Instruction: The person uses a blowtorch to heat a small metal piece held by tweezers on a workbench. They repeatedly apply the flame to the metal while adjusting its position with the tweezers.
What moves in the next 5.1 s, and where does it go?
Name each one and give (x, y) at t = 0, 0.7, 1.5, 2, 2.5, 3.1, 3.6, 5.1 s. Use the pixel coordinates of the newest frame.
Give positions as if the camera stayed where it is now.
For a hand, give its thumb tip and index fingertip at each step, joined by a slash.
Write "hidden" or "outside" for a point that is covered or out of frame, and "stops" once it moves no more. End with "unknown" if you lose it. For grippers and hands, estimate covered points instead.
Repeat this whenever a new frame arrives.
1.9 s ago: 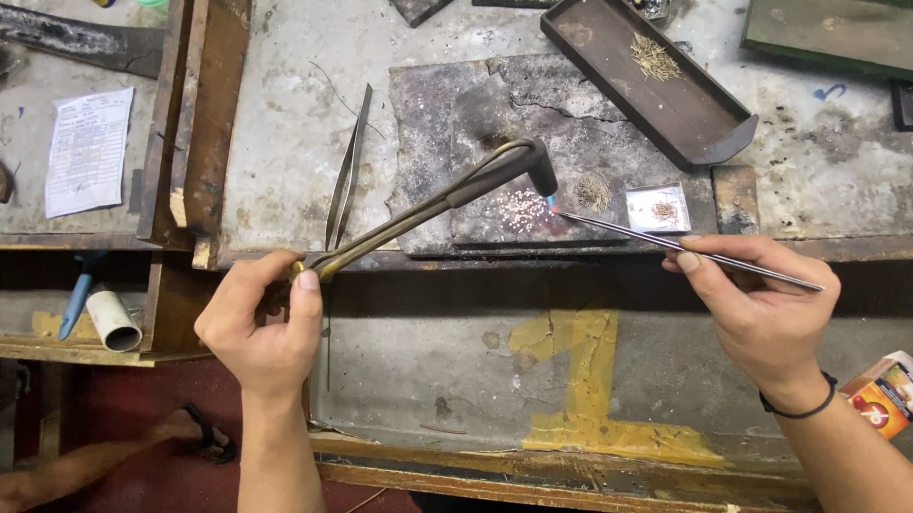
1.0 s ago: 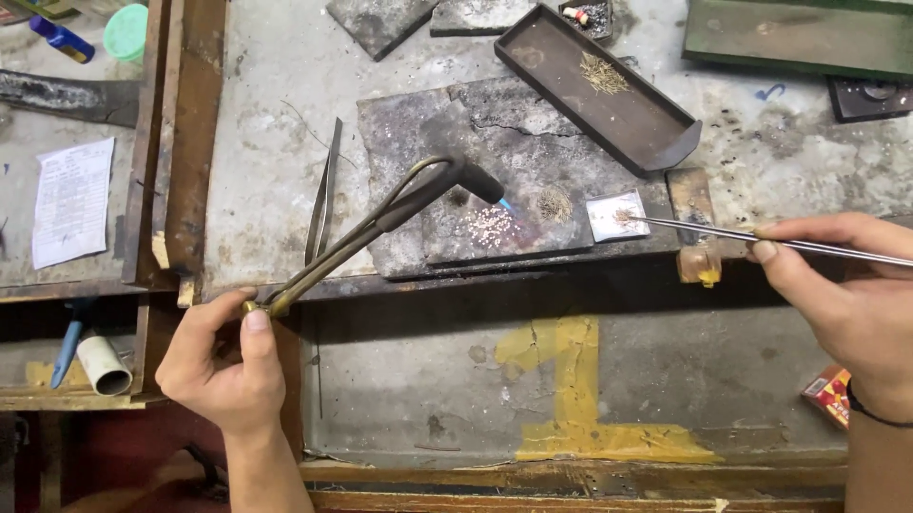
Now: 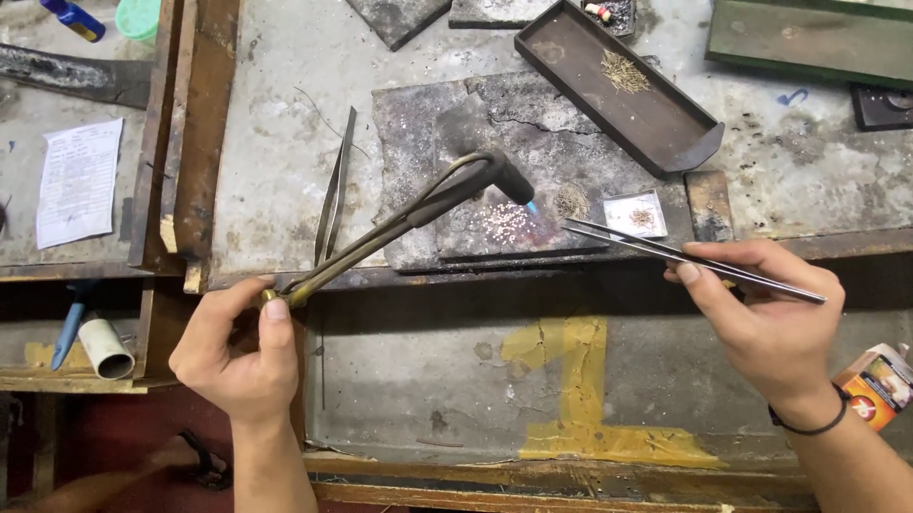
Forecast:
long shiny steel tweezers: (693, 261) (693, 269) (694, 260) (692, 252) (694, 248) (701, 253) (700, 260) (675, 266)
left hand: (271, 300)/(268, 283) (272, 299)/(269, 284) (273, 298)/(268, 283) (273, 297)/(269, 283) (278, 295)/(272, 280) (274, 297)/(270, 281) (275, 296)/(270, 282) (291, 290)/(288, 278)
right hand: (680, 266)/(689, 249) (678, 270)/(689, 258) (682, 261)/(690, 251) (686, 252)/(690, 246) (687, 250)/(690, 242) (692, 256)/(702, 245) (688, 262)/(695, 255) (667, 271)/(674, 261)

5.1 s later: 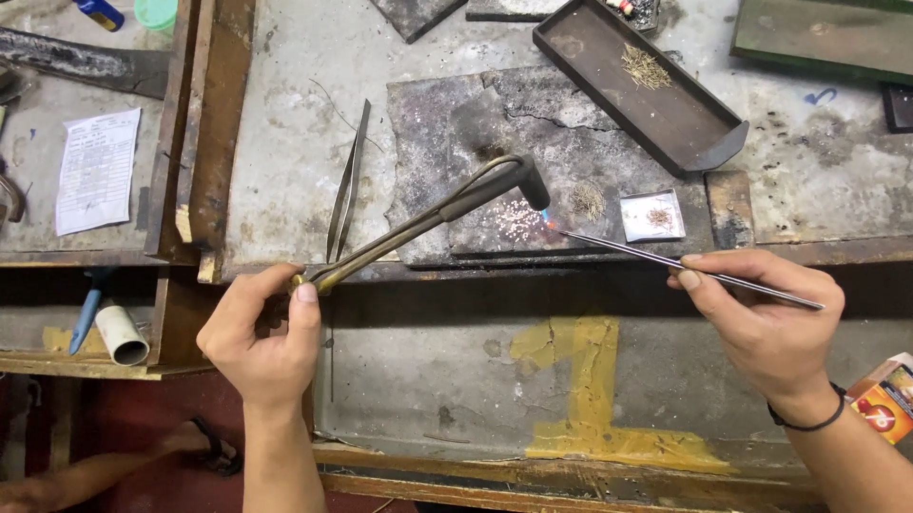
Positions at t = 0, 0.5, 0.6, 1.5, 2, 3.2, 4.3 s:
brass blowtorch: (429, 218) (430, 217) (430, 218) (418, 218) (401, 217) (424, 217) (429, 218)
long shiny steel tweezers: (692, 268) (690, 267) (690, 267) (701, 265) (821, 266) (688, 278) (679, 279)
left hand: (303, 282)/(300, 270) (305, 281)/(301, 269) (304, 282)/(300, 269) (293, 284)/(290, 271) (283, 289)/(275, 274) (298, 282)/(294, 268) (303, 282)/(299, 270)
right hand: (683, 272)/(691, 262) (682, 270)/(691, 261) (681, 270)/(690, 261) (688, 268)/(695, 256) (802, 248)/(804, 251) (678, 280)/(684, 270) (668, 279)/(676, 272)

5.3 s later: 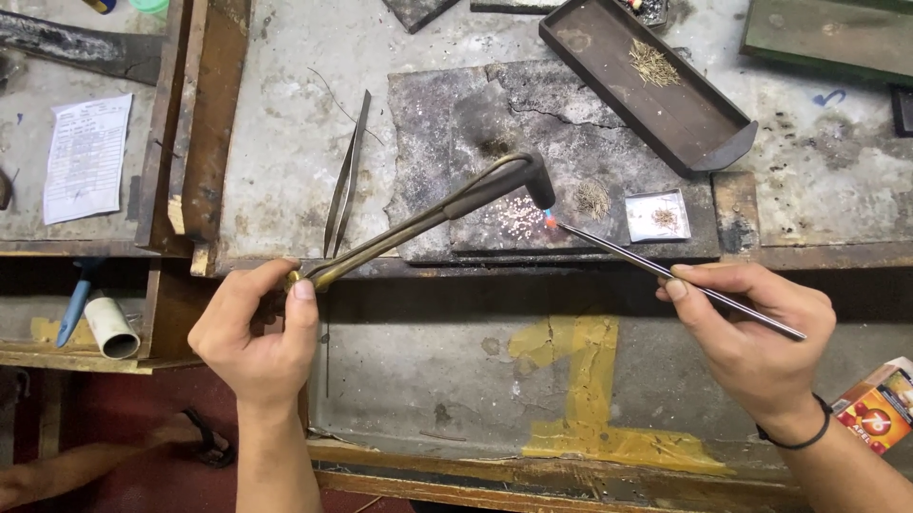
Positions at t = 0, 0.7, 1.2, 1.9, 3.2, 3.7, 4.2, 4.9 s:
brass blowtorch: (429, 217) (394, 213) (396, 214) (404, 215) (423, 216) (424, 218) (426, 218) (402, 211)
long shiny steel tweezers: (680, 279) (814, 279) (746, 284) (716, 275) (684, 286) (684, 287) (680, 286) (748, 282)
left hand: (297, 279)/(293, 266) (268, 288)/(262, 269) (268, 289)/(261, 272) (271, 289)/(266, 272) (289, 278)/(285, 267) (291, 280)/(286, 270) (292, 279)/(288, 269) (269, 283)/(266, 268)
right hand: (673, 281)/(678, 272) (794, 262)/(803, 256) (730, 282)/(754, 274) (703, 273)/(727, 268) (671, 288)/(691, 284) (668, 290)/(690, 284) (667, 288)/(687, 282) (726, 279)/(757, 274)

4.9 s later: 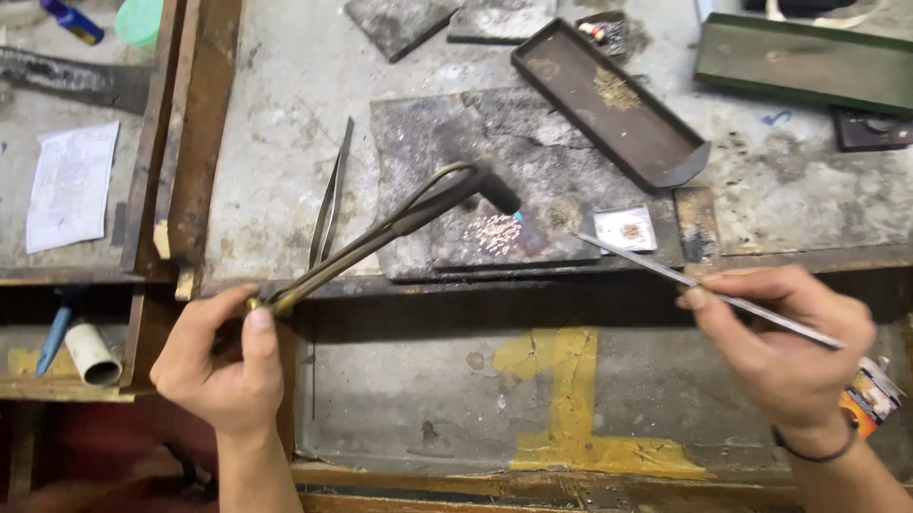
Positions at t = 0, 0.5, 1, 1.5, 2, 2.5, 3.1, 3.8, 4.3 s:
long shiny steel tweezers: (708, 291) (774, 283) (749, 286) (676, 291) (668, 287) (679, 286) (658, 291) (653, 302) (656, 295)
right hand: (687, 289)/(715, 283) (757, 280)/(772, 278) (729, 288)/(740, 266) (658, 289)/(675, 280) (654, 285)/(669, 279) (666, 284)/(681, 279) (644, 290)/(651, 287) stops

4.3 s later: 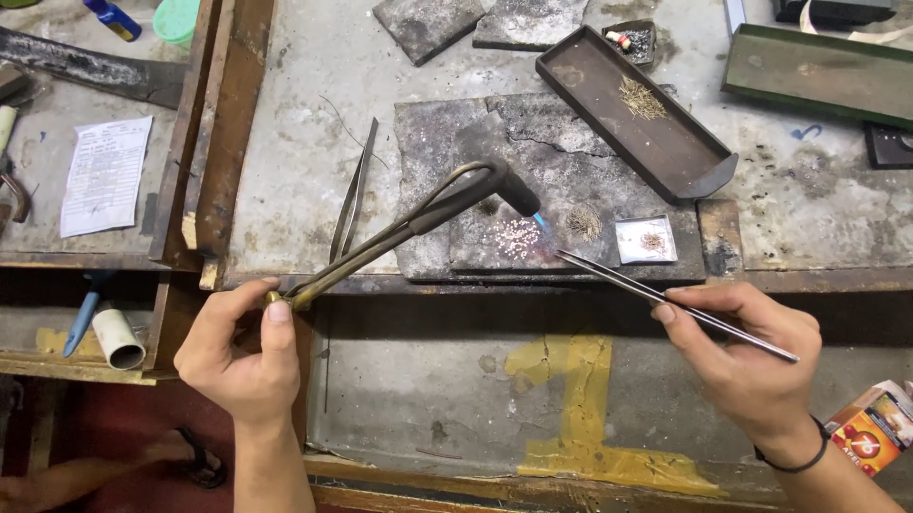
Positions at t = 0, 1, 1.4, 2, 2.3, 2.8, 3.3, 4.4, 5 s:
brass blowtorch: (401, 231) (410, 238) (414, 243) (414, 245) (414, 246) (413, 245) (417, 246) (372, 223) (377, 226)
long shiny steel tweezers: (678, 306) (670, 309) (667, 312) (662, 313) (661, 313) (660, 312) (663, 313) (784, 311) (797, 311)
left hand: (275, 299)/(272, 285) (281, 297)/(279, 285) (288, 297)/(283, 282) (287, 297)/(282, 285) (288, 299)/(282, 284) (286, 298)/(280, 286) (289, 300)/(284, 285) (256, 302)/(249, 286) (261, 301)/(255, 287)
right hand: (661, 306)/(676, 299) (650, 313)/(663, 305) (649, 314)/(660, 307) (643, 312)/(657, 305) (640, 312)/(654, 304) (642, 312)/(655, 305) (643, 313)/(656, 306) (769, 303)/(780, 303) (776, 295)/(789, 289)

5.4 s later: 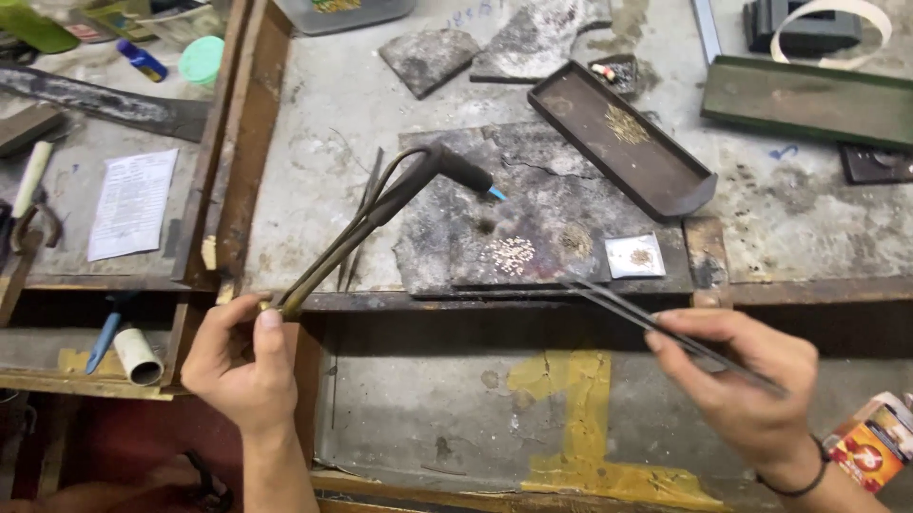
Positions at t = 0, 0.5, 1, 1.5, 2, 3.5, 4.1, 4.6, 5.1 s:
brass blowtorch: (371, 221) (386, 224) (389, 225) stops
long shiny steel tweezers: (675, 336) (612, 334) (608, 334) (605, 331) (615, 328) (630, 316) (633, 326) stops
right hand: (648, 340)/(662, 319) (590, 332)/(602, 322) (589, 330)/(603, 326) (584, 329)/(596, 318) (597, 322)/(611, 319) (614, 310)/(626, 305) (612, 320)/(624, 310) (620, 318)/(630, 311) (620, 318)/(629, 311)

